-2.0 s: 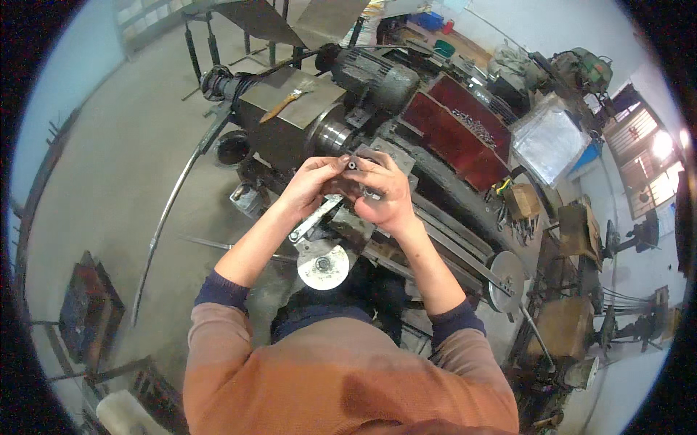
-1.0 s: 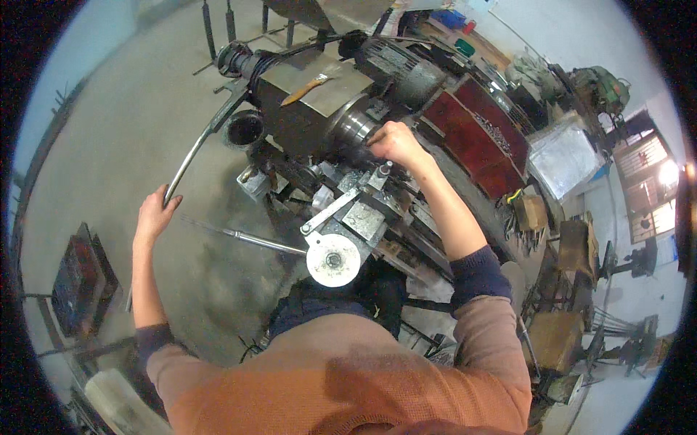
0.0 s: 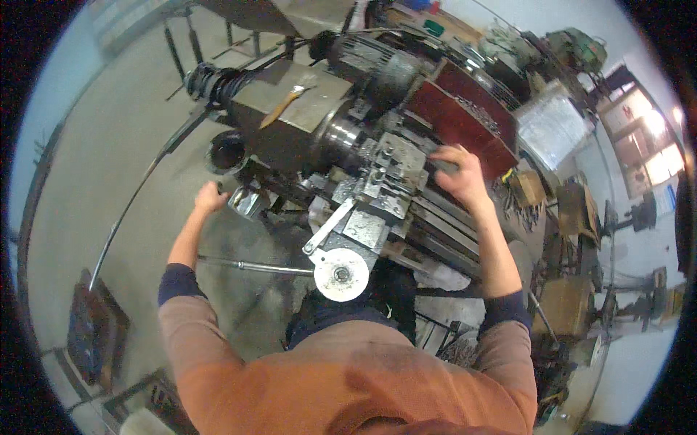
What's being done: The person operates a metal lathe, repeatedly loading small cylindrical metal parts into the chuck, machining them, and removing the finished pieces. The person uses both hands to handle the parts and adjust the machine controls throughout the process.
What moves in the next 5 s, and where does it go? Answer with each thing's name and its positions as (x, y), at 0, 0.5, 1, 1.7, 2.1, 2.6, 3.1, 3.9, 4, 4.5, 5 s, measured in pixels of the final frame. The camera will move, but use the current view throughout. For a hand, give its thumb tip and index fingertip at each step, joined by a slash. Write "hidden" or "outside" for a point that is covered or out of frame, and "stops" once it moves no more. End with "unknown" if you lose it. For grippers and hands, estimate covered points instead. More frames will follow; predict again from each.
small cylindrical metal part: (367, 145) (367, 145) (367, 145) (367, 145) (367, 145) (367, 145) (367, 145) (367, 145) (367, 145) (367, 145) (382, 178)
long steel collet lever: (139, 187) (139, 187) (139, 187) (139, 187) (139, 187) (139, 187) (139, 187) (139, 187) (139, 187) (139, 187) (133, 203)
cross-slide lever with white disc: (257, 266) (257, 266) (249, 272) (252, 265) (252, 265) (271, 227) (269, 226) stops
carriage lever with grey disc: (543, 318) (543, 318) (531, 321) (508, 327) (520, 322) (515, 328) (522, 324) (540, 325) stops
small power switch handle: (221, 190) (219, 195) (229, 198) (229, 198) (229, 198) hidden hidden (237, 195) (245, 194) (242, 198) (240, 208)
left hand: (221, 194)/(213, 187) (211, 209)/(210, 201) (189, 245)/(185, 247) (182, 225)/(180, 225) (187, 236)/(189, 237) (233, 175)/(234, 178) (229, 173)/(229, 177) (240, 200)/(229, 198) (238, 199)/(228, 200) (235, 206)/(229, 201) (124, 208)/(114, 209)
right hand: (437, 174)/(432, 157) (532, 274)/(534, 267) (523, 318)/(527, 317) (501, 336)/(504, 335) (513, 329)/(520, 329) (508, 333)/(512, 336) (515, 325)/(523, 329) (485, 334)/(495, 329) (484, 330)/(492, 325) (515, 274)/(522, 263) (351, 157)/(353, 146)

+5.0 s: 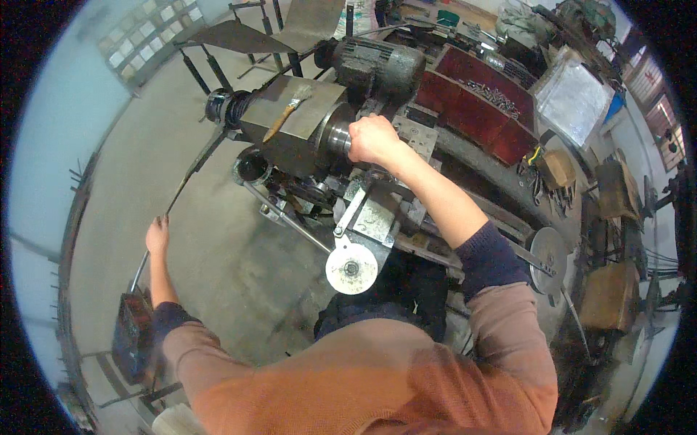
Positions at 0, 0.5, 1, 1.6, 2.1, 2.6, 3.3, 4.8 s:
small cylindrical metal part: (381, 168) (399, 198) (421, 239) (436, 242) (438, 236) (492, 132) hidden hidden
small cylindrical metal part: hidden hidden hidden hidden hidden hidden (508, 351) (425, 225)
long steel collet lever: (170, 209) (204, 215) (226, 212) stops
left hand: (165, 216)/(156, 217) (206, 236)/(195, 245) (412, 240)/(422, 226) (436, 248)/(443, 239) (416, 235)/(421, 224) (313, 204)/(312, 198) (304, 198)/(301, 191) (425, 224)/(411, 227)
right hand: (359, 154)/(361, 143) (365, 153)/(365, 142) (438, 273)/(425, 251) (449, 281)/(440, 254) (453, 267)/(446, 244) (494, 167)/(495, 142) (504, 355)/(510, 349) (443, 253)/(430, 239)

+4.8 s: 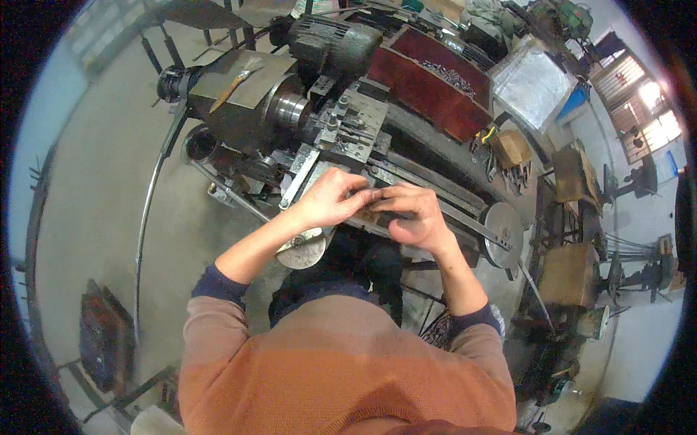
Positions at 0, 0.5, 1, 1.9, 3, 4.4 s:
small cylindrical metal part: (374, 194) (322, 118) (322, 120) stops
long steel collet lever: (145, 212) (145, 212) (142, 200) (124, 173) stops
cross-slide lever with white disc: (233, 194) (233, 194) (233, 194) (233, 194) (250, 207) (223, 251)
carriage lever with grey disc: (537, 295) (537, 295) (537, 295) (537, 295) (512, 301) (511, 307)
lathe tool slide: (346, 144) (346, 144) (346, 144) (346, 144) (349, 148) (343, 164)
left hand: (374, 193)/(359, 197) (177, 177)/(169, 154) (145, 232)/(139, 223) (219, 186)/(214, 184) (213, 159)/(207, 161) (170, 242)/(167, 241)
right hand: (394, 223)/(379, 207) (328, 131)/(321, 121) (326, 130)/(318, 123) (414, 178)/(409, 155) (506, 309)/(511, 312) (504, 307)/(510, 314)

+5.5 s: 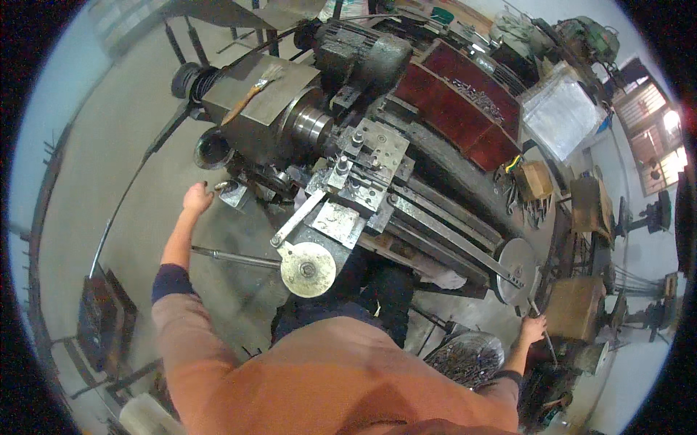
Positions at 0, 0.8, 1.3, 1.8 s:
long steel collet lever: (126, 194) (126, 194) (110, 202) (101, 271)
small power switch handle: (215, 188) (229, 189) (215, 200) (215, 200)
left hand: (209, 193)/(202, 186) (229, 197)/(225, 191) (117, 195)/(112, 193) (155, 229)/(148, 234)
right hand: (529, 318)/(541, 316) (526, 292)/(535, 282) (334, 142)/(338, 133) (337, 139)/(332, 128)

